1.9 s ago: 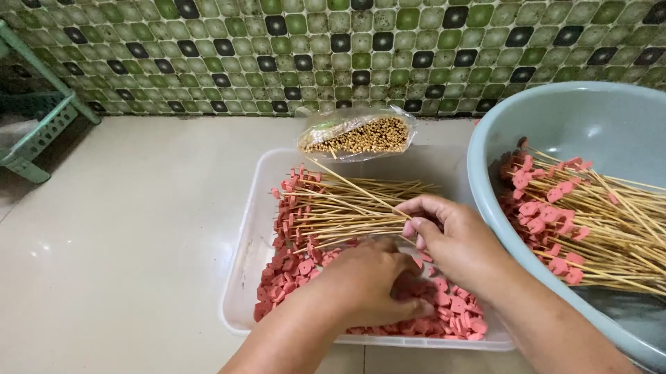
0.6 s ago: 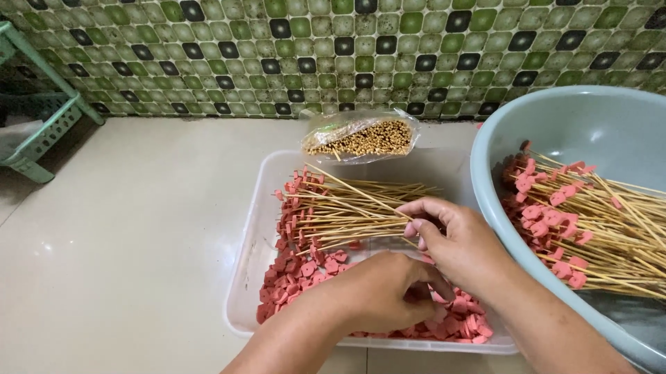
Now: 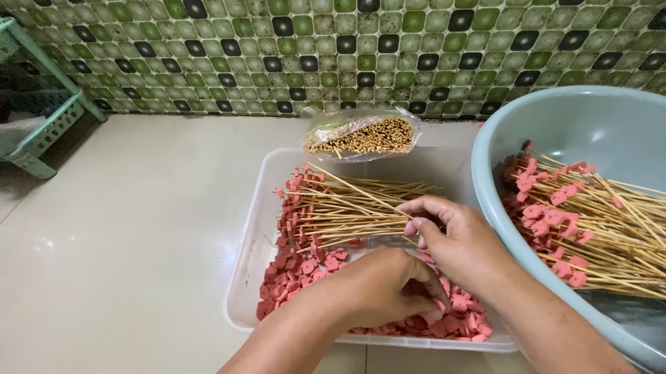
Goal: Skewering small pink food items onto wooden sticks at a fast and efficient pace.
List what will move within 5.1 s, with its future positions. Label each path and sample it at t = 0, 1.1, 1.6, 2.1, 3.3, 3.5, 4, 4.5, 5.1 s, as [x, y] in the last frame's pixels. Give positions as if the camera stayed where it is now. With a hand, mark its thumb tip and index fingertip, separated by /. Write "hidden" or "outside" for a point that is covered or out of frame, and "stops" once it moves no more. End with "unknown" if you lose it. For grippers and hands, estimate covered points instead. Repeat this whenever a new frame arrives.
wooden skewer: [367, 194] [375, 182] [363, 192] [365, 193] hidden hidden hidden hidden hidden
left hand: [425, 315]/[437, 311] [386, 216]/[391, 212] [303, 166]/[302, 165] [290, 157]/[304, 163] [366, 212]/[365, 216] [340, 201]/[351, 212] [353, 189]/[356, 184] [341, 153]/[366, 166] [426, 244]/[442, 266]
right hand: [420, 225]/[398, 214] [418, 218]/[396, 203] [410, 225]/[391, 211] [414, 222]/[392, 210] [422, 229]/[397, 214] [414, 224]/[399, 202] [415, 223]/[398, 210] [417, 220]/[398, 212] [435, 188]/[406, 185]

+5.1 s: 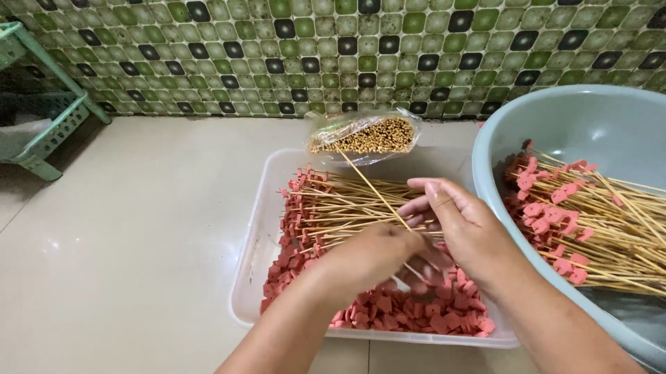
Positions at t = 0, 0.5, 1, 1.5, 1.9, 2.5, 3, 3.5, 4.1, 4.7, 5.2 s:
wooden skewer: [387, 204] [374, 197] [368, 195] [368, 195] [367, 196] [365, 196] [366, 195] [366, 194] [365, 193] [366, 199] [371, 195]
left hand: [425, 242]/[442, 264] [433, 283]/[428, 279] [458, 331]/[430, 306] [429, 311]/[427, 311] [434, 326]/[435, 307] [447, 337]/[445, 314] [432, 320]/[433, 305] [421, 305]/[432, 297] [350, 205]/[348, 207] [304, 170]/[310, 167] [311, 169]/[310, 167]
right hand: [435, 187]/[407, 184] [406, 226]/[397, 217] [404, 226]/[396, 216] [405, 226]/[394, 217] [405, 226]/[395, 217] [404, 229]/[394, 218] [405, 227]/[393, 218] [408, 228]/[396, 216] [410, 224]/[394, 212] [409, 225]/[387, 205] [414, 223]/[394, 206]

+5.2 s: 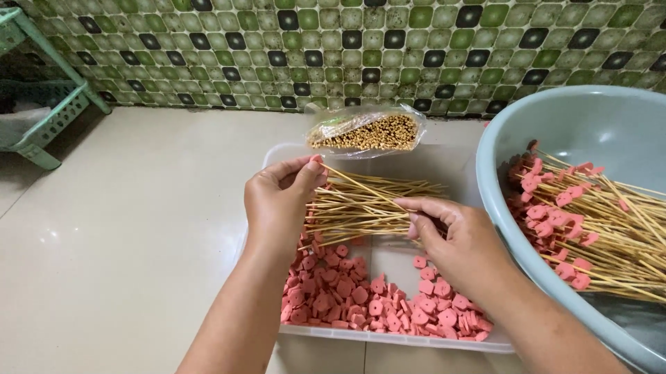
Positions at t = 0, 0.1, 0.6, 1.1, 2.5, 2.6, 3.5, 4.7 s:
small pink food piece: [316, 159] [320, 163] [327, 170] hidden hidden hidden hidden hidden
left hand: [315, 166]/[314, 164] [318, 170]/[317, 165] [311, 191]/[328, 169] [355, 206]/[355, 200] [333, 158]/[334, 154] [334, 157]/[334, 146] [330, 131]/[325, 140] [402, 277]/[391, 266]
right hand: [419, 223]/[398, 205] [420, 224]/[398, 206] [422, 224]/[401, 207] [410, 225]/[401, 203] [419, 222]/[403, 216] [419, 223]/[402, 215] [413, 229]/[396, 221] [425, 218]/[409, 208]

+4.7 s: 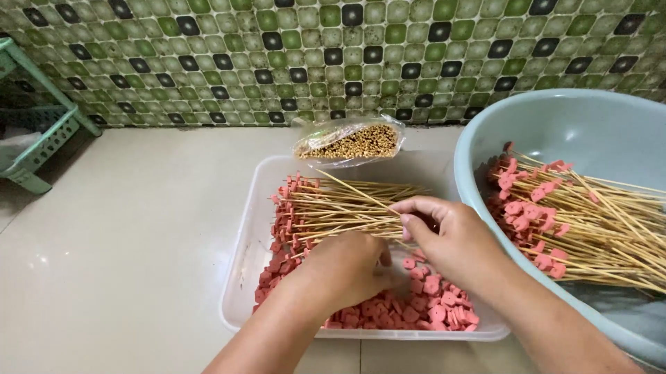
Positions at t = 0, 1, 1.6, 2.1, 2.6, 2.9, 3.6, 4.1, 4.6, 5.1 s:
wooden skewer: [369, 198] [358, 205] [358, 201] [358, 200] [365, 196] [369, 188] stops
left hand: [389, 280]/[379, 270] [417, 319]/[421, 300] [413, 315]/[422, 311] [423, 320]/[427, 308] [411, 272]/[418, 268] [382, 232]/[396, 224] [322, 159]/[327, 158] [318, 159]/[322, 157] [317, 159]/[325, 153] [319, 159]/[325, 152]

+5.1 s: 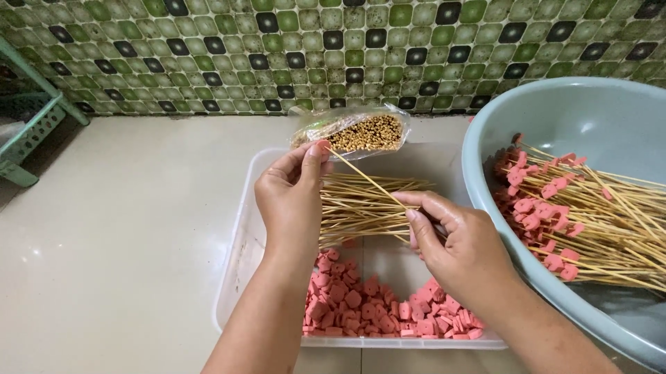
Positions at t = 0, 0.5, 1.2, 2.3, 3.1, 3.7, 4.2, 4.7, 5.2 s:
left hand: [317, 152]/[324, 144] [328, 150]/[330, 144] [322, 146]/[329, 156] [328, 195]/[334, 196] [318, 146]/[313, 154] [299, 142]/[305, 153] [299, 133]/[301, 139] [364, 167]/[364, 175] [421, 254]/[421, 246]
right hand: [412, 221]/[394, 201] [413, 220]/[395, 201] [411, 221]/[393, 199] [413, 228]/[393, 204] [410, 226]/[390, 209] [410, 228]/[390, 212] [410, 226]/[390, 209] [414, 191]/[387, 185] [409, 225]/[394, 221]

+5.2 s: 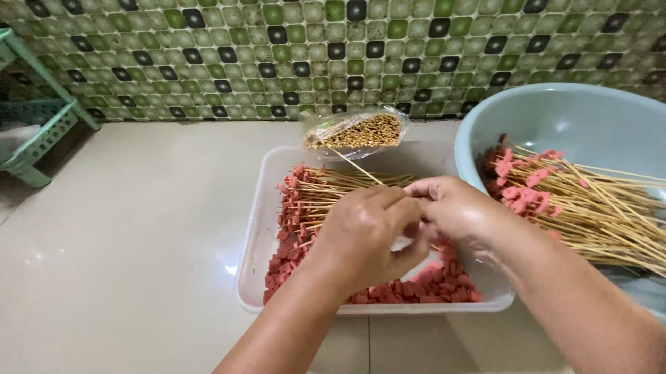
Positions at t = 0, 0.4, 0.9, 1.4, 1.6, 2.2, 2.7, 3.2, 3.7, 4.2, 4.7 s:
wooden skewer: [375, 179] [382, 198] [376, 198] [376, 195] [373, 198] [368, 202] [363, 199] [366, 199] [367, 200] [363, 203] [371, 188]
left hand: [420, 226]/[420, 219] [399, 269]/[390, 254] [419, 285]/[408, 278] [422, 290]/[403, 281] [419, 292]/[396, 285] [408, 295]/[396, 287] [417, 299]/[390, 294] [405, 286]/[390, 279] [401, 292]/[392, 277] [396, 290]/[387, 274] [418, 300]/[419, 268]
right hand: [409, 210]/[395, 207] [441, 232]/[421, 237] [441, 234]/[416, 238] [436, 235]/[414, 239] [428, 239]/[411, 232] [427, 239]/[411, 229] stops

